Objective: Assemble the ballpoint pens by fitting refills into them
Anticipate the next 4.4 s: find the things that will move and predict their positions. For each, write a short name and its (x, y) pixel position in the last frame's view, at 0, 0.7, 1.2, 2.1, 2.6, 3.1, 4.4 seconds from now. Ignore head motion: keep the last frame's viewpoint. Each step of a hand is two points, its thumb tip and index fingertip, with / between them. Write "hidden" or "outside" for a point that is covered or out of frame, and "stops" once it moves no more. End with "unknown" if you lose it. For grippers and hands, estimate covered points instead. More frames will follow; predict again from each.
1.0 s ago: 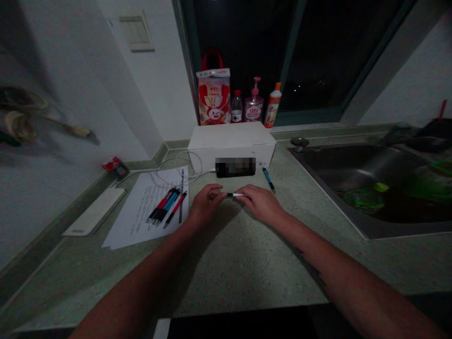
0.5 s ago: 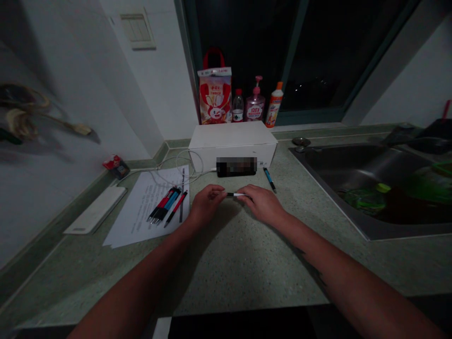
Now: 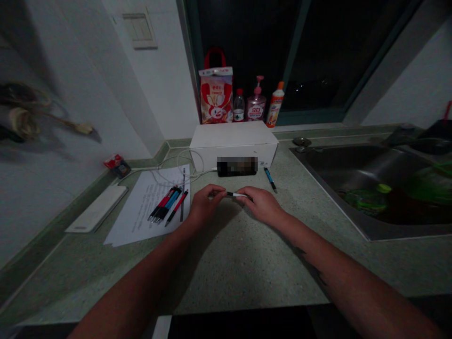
white pen with black grip: (237, 195) (240, 186) (243, 195) (258, 173) (271, 176) (271, 175) (275, 179)
red pen barrel: (179, 203) (179, 203) (179, 203) (179, 203) (179, 203) hidden (239, 197)
black pen grip section: (170, 218) (170, 218) (170, 218) (170, 218) (170, 218) hidden (227, 197)
left hand: (223, 193)/(224, 193) (224, 193)/(221, 192) (242, 220)/(239, 220) (234, 209)/(237, 201) (232, 206)/(234, 201) (192, 191)/(190, 191) (227, 200)/(232, 197)
right hand: (238, 197)/(235, 197) (244, 186)/(247, 178) (242, 186)/(244, 179) (256, 179)/(253, 173) (274, 178)/(275, 178) (271, 182)/(274, 178) (240, 191)/(247, 203)

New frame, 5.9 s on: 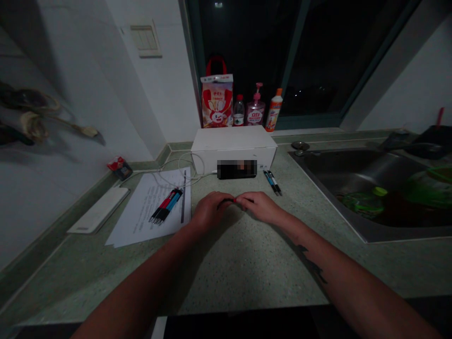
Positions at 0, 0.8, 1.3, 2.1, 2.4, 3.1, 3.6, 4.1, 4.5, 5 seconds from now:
red pen barrel: (242, 200) (242, 200) (245, 194) (252, 186) (239, 199) (238, 192) (237, 195) (251, 179) (243, 192) (243, 197)
thin white pen refill: hidden hidden (236, 197) (247, 216) stops
black pen grip section: (227, 201) (228, 202) (225, 201) (235, 215) stops
left hand: (229, 203)/(234, 201) (229, 203)/(233, 203) (226, 199)/(229, 203) (235, 214)/(236, 211) (233, 198)/(232, 200) (231, 198)/(231, 198) (228, 195)/(229, 195) (227, 195)/(227, 193) (223, 203)/(232, 202) (219, 204)/(223, 199)
right hand: (237, 201)/(235, 206) (237, 203)/(235, 201) (244, 196)/(242, 196) (248, 187)/(242, 182) (238, 201)/(232, 201) (241, 193)/(240, 189) (240, 197)/(235, 194) (246, 185)/(243, 185) (247, 194)/(244, 193) (246, 199)/(243, 197)

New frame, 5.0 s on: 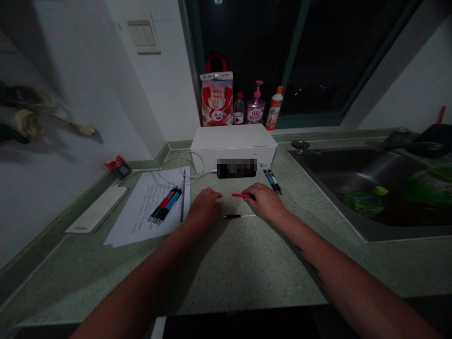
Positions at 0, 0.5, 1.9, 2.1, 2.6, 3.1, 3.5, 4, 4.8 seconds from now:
thin white pen refill: (246, 216) (246, 216) (234, 198) (235, 198) (235, 205) stops
black pen grip section: (233, 217) (233, 217) (220, 201) (218, 201) (218, 200) (231, 198) stops
left hand: (219, 203)/(223, 198) (222, 202)/(227, 203) (225, 201)/(226, 202) (221, 201)/(224, 202) (220, 200)/(221, 199) (231, 202)/(231, 199) stops
right hand: (246, 198)/(242, 196) (244, 198)/(241, 197) (242, 198)/(239, 199) (244, 197)/(242, 199) (243, 205)/(241, 205) (238, 200)/(234, 201) (241, 194)/(239, 200) (238, 198)/(238, 199) (237, 198)/(233, 198)

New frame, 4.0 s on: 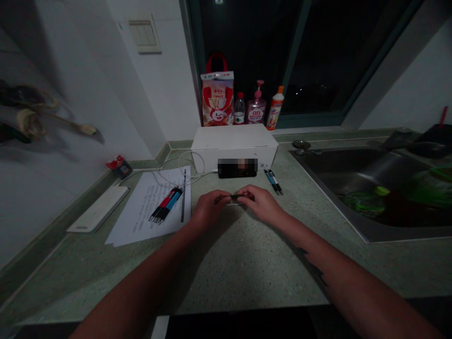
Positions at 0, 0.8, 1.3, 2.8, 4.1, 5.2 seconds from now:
black pen grip section: (236, 196) (235, 197) (237, 211) (239, 199) (236, 196) (235, 198)
left hand: (228, 198)/(230, 199) (229, 199)/(231, 199) (213, 195)/(217, 195) (231, 202)/(232, 201) stops
right hand: (239, 197)/(238, 199) (237, 198)/(234, 198) (237, 215)/(233, 212) (238, 204)/(239, 201) (238, 198)/(237, 197) (239, 196)/(241, 207)

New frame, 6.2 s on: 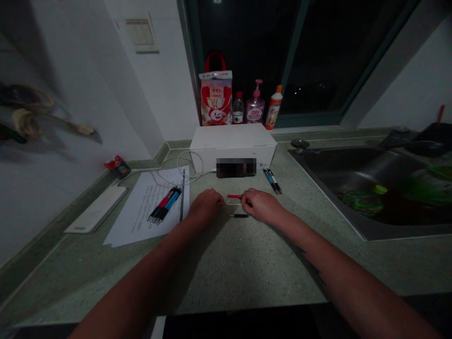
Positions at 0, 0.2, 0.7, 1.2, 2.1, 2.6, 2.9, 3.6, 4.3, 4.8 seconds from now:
red pen barrel: (234, 197) (234, 197) (234, 197) (236, 197) (236, 195) (234, 195) (235, 196) (236, 198) (247, 183) (251, 182)
thin white pen refill: (234, 204) (235, 204) (234, 207) (237, 207) (237, 207) (237, 207) (237, 207) (237, 207) (241, 207) (234, 185)
left hand: (220, 202)/(222, 205) (219, 201)/(221, 205) (224, 205)/(226, 209) (227, 201)/(227, 202) (221, 192)/(223, 190) (225, 193)/(223, 191) (229, 194)/(224, 193) (229, 197)/(227, 194) (229, 210)/(231, 211) (222, 192)/(227, 191)
right hand: (245, 202)/(245, 206) (246, 203)/(245, 205) (243, 205)/(243, 208) (243, 197)/(242, 196) (244, 198)/(243, 197) (242, 198)/(240, 198) (241, 200)/(236, 196) (240, 201)/(233, 199) (246, 189)/(246, 185) (253, 187)/(249, 183)

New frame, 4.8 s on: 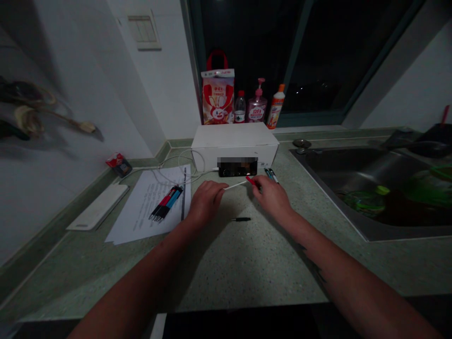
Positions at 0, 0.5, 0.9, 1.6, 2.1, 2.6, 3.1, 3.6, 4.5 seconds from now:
red pen barrel: (253, 182) (247, 187) (238, 193) (246, 180) (246, 180) (246, 184) (240, 190) (237, 195) (238, 197)
thin white pen refill: (236, 185) (234, 188) (230, 194) (238, 176) (237, 177) (238, 182) (234, 189) hidden hidden
black pen grip section: (243, 219) (243, 219) (243, 219) (239, 218) (236, 218) (228, 197) (221, 189) (224, 195) (226, 197)
left hand: (223, 191)/(229, 190) (220, 190)/(228, 188) (227, 194)/(231, 187) (240, 214)/(242, 212) (233, 218)/(239, 220) (227, 200)/(232, 197) (220, 190)/(226, 186) (226, 197)/(231, 196) (228, 200)/(232, 200)
right hand: (255, 186)/(251, 183) (251, 189)/(246, 188) (245, 196)/(238, 195) (255, 191)/(241, 178) (255, 191)/(242, 179) (255, 192)/(240, 182) (250, 196)/(235, 188) (243, 199)/(232, 195) (237, 199)/(234, 201)

